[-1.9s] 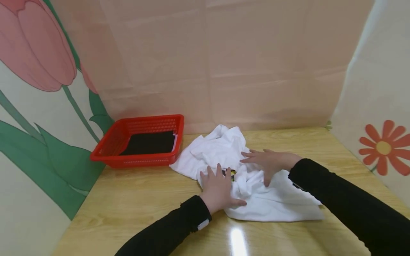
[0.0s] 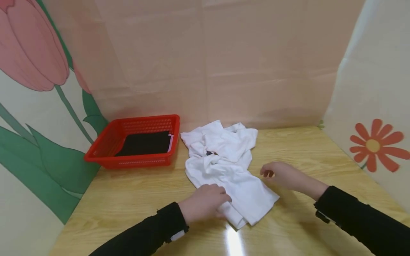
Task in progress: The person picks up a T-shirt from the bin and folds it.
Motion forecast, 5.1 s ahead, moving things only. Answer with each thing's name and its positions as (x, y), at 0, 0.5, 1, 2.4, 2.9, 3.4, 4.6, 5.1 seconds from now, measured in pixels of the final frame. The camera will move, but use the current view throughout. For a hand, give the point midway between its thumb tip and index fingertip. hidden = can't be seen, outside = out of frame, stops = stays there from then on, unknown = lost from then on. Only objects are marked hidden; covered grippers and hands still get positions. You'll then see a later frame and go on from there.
white T-shirt with colorful print: (226, 169) (226, 171) (225, 164) (223, 178) (230, 192) (232, 195) (231, 185) (230, 183)
left hand: (237, 208) (238, 215) (222, 191) (219, 224) (225, 244) (235, 245) (221, 181) (223, 234)
right hand: (272, 177) (274, 190) (276, 181) (270, 212) unknown

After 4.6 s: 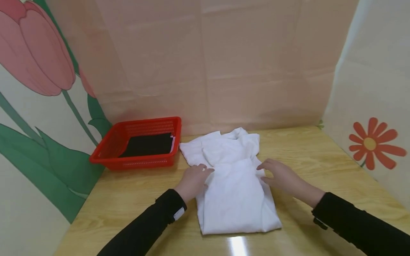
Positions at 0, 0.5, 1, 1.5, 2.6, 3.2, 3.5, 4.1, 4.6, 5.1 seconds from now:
white T-shirt with colorful print: (232, 183) (231, 182) (231, 182) (231, 177) (241, 177) (239, 182) (239, 183) (239, 183) (238, 183) (234, 178)
left hand: (223, 180) (225, 232) (217, 227) (216, 214) (218, 148) (218, 158) (209, 159) (201, 177) (217, 176) (224, 173)
right hand: (270, 175) (280, 227) (283, 227) (286, 203) (277, 140) (267, 154) (277, 150) (288, 165) (278, 169) (268, 164)

